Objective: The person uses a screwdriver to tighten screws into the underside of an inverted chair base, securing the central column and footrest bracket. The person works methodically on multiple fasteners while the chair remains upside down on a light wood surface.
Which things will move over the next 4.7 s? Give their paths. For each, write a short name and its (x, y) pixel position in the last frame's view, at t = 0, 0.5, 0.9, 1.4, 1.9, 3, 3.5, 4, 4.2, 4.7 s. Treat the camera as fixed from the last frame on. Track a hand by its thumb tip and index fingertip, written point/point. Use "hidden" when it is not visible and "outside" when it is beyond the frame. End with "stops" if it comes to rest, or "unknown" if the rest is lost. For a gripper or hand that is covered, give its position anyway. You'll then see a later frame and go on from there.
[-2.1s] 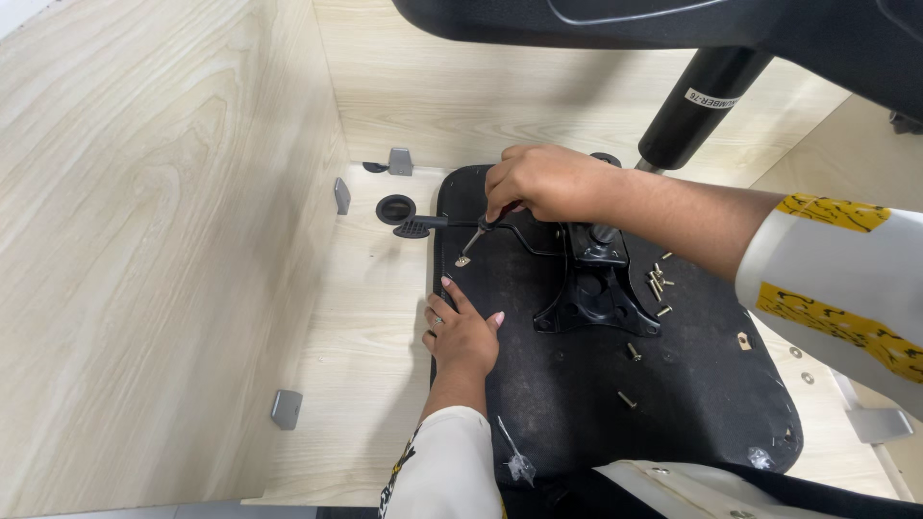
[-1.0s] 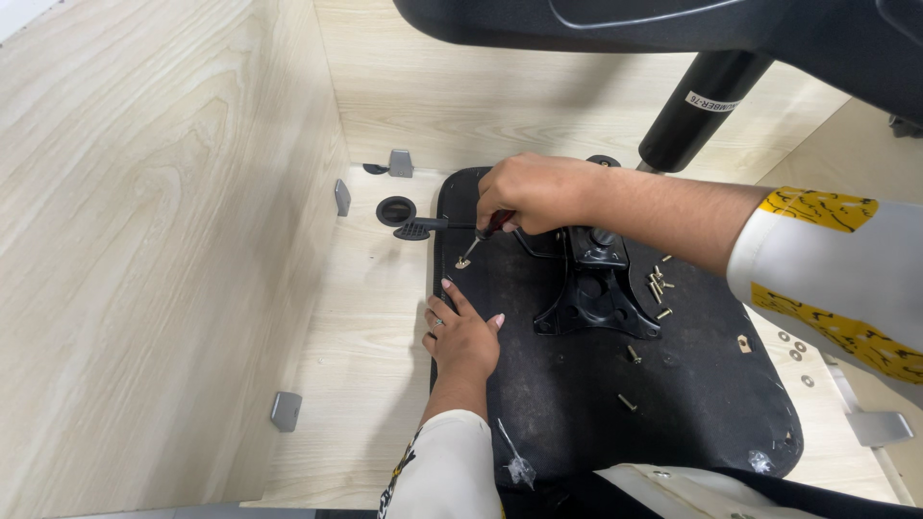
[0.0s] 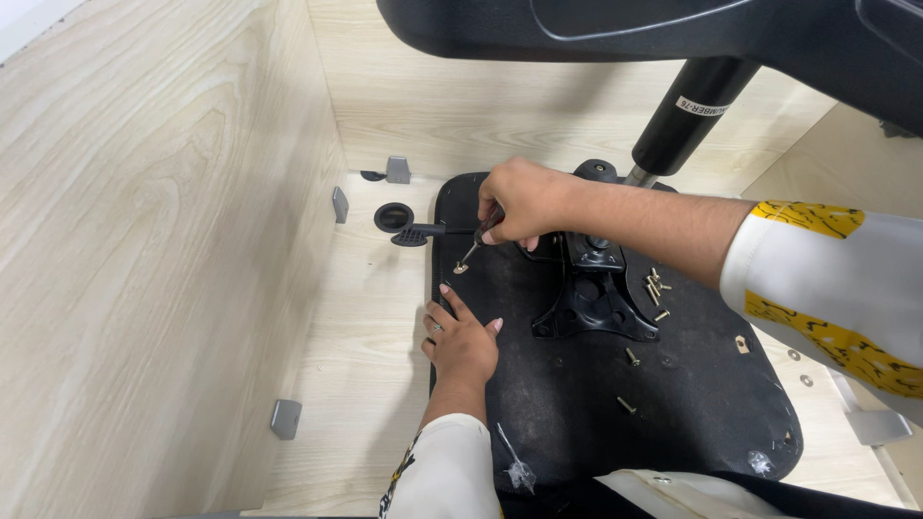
left hand: (497, 319)/(444, 288) (497, 320)/(445, 288) (522, 350)/(451, 289) (523, 357)/(456, 288) (520, 353)/(456, 292) (519, 341)/(467, 292) stops
right hand: (488, 239)/(492, 223) (505, 242)/(494, 211) (494, 241)/(493, 226) (501, 220)/(521, 227) (481, 235)/(466, 218) (470, 218)/(505, 198) (487, 215)/(493, 190) (473, 199)/(479, 183) (478, 194)/(492, 181) (514, 221)/(499, 194)

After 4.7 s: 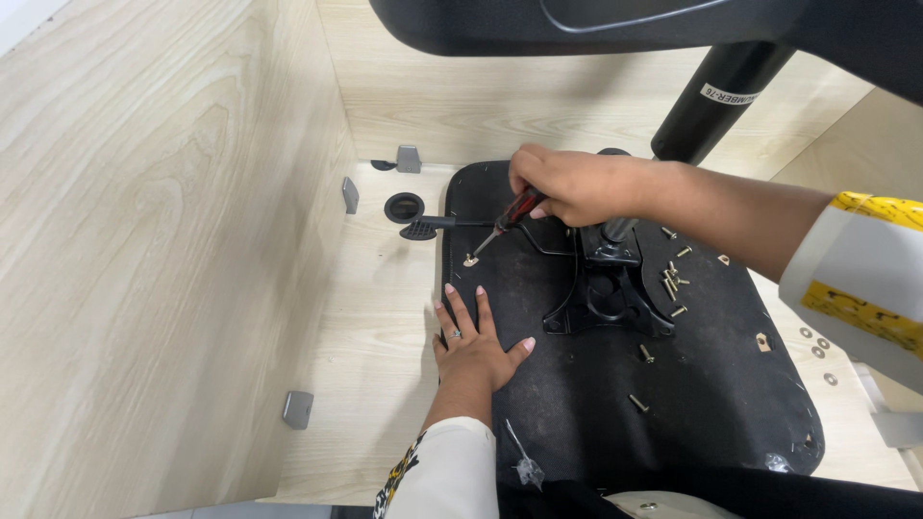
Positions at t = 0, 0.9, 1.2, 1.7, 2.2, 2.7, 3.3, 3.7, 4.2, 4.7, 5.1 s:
screwdriver with red and black handle: (506, 219) (496, 216) (479, 222) (495, 220) (491, 225) (490, 225) (495, 221) (495, 231) (502, 228) (489, 225) (494, 226)
right hand: (533, 217)/(518, 189) (502, 213)/(510, 184) (468, 208)/(501, 196) (503, 223)/(501, 196) (496, 231)/(504, 219) (491, 214)/(505, 206) (501, 225)/(486, 191) (503, 238)/(503, 224) (499, 219)/(509, 213) (488, 222)/(499, 211) (515, 228)/(498, 210)

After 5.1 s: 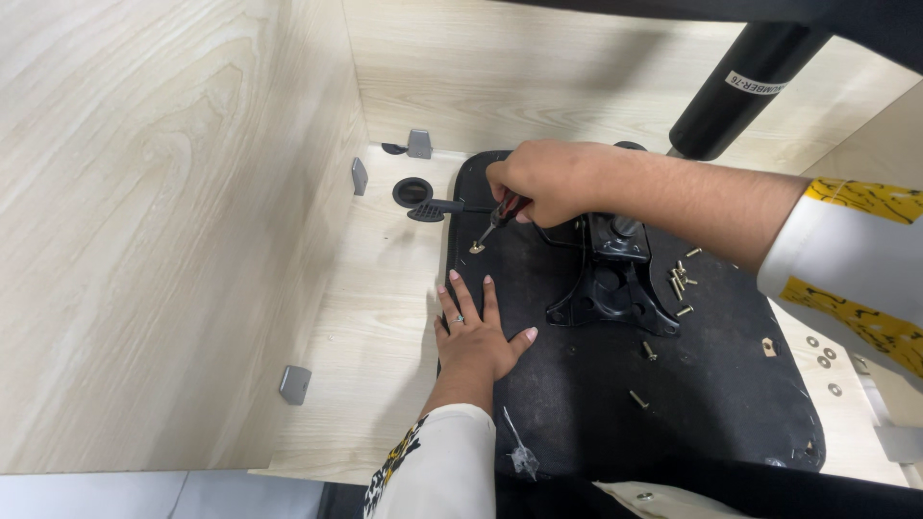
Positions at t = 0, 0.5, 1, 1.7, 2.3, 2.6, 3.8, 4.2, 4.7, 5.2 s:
right hand: (522, 218)/(506, 199) (513, 227)/(527, 212) (504, 213)/(528, 187) (510, 214)/(497, 200) (494, 227)/(496, 212) (493, 211)/(509, 199) (540, 209)/(512, 196) (516, 209)/(498, 191) (508, 210)/(504, 189) (510, 214)/(516, 191)

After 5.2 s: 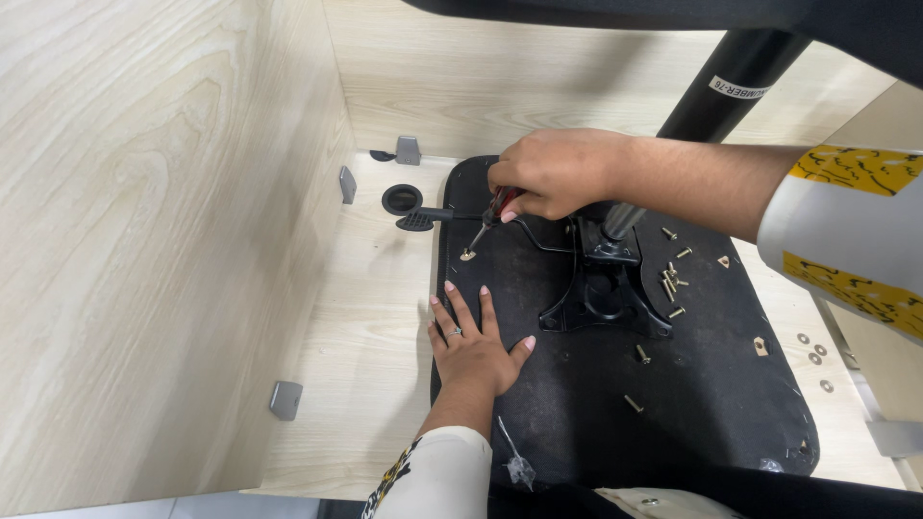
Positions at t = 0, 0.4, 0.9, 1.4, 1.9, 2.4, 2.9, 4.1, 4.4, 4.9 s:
right hand: (504, 222)/(510, 199) (489, 212)/(510, 198) (500, 233)/(510, 188) (517, 238)/(497, 216) (515, 220)/(509, 202) (492, 206)/(508, 197) (493, 191)/(512, 190) (491, 220)/(493, 201) (487, 211)/(493, 192) (485, 206)/(500, 190)

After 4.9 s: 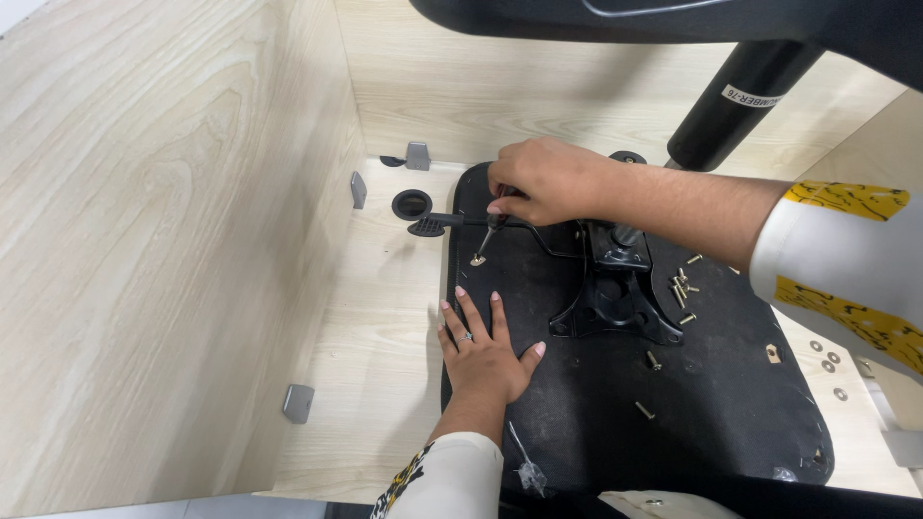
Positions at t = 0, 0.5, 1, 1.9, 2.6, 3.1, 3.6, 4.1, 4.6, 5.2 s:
screwdriver with red and black handle: (495, 219) (520, 225) (524, 236) (515, 229) (509, 228) (515, 228) (513, 227) (504, 226) (501, 226) (529, 249)
right hand: (494, 214)/(509, 198) (524, 205)/(549, 202) (547, 249)/(535, 231) (524, 222)/(542, 220) (526, 238)/(517, 224) (516, 233)/(526, 217) (530, 238)/(519, 219) (523, 234)/(505, 222) (509, 228)/(511, 210) (543, 251)/(551, 239)

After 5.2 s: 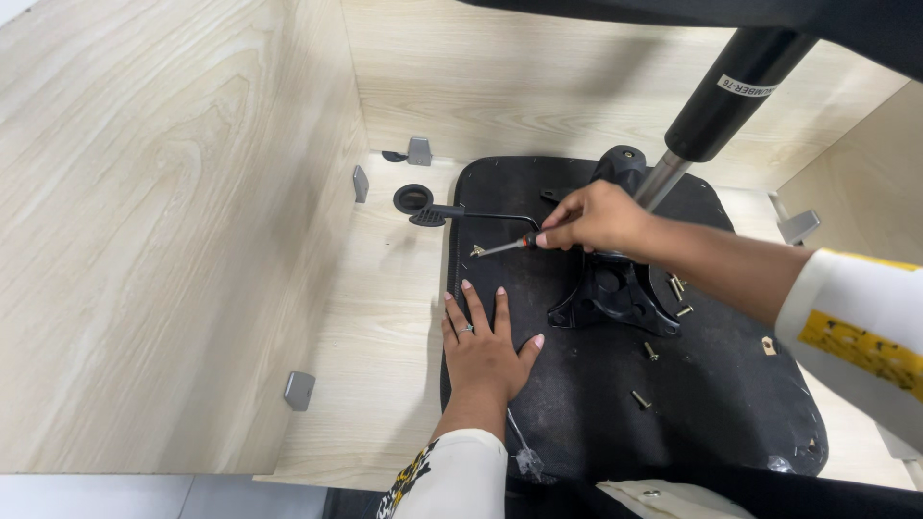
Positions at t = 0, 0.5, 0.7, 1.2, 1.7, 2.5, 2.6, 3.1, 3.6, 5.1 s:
screwdriver with red and black handle: (529, 241) (517, 220) (511, 220) (498, 219) (486, 221) (493, 216) (493, 216) (495, 213) (516, 225) (669, 278)
right hand: (543, 242)/(551, 231) (539, 228)/(520, 216) (536, 227)/(513, 215) (518, 212)/(496, 216) (501, 217)/(499, 215) (506, 216)/(493, 207) (506, 217)/(494, 207) (504, 221)/(497, 203) (524, 234)/(540, 214) (663, 294)/(680, 276)

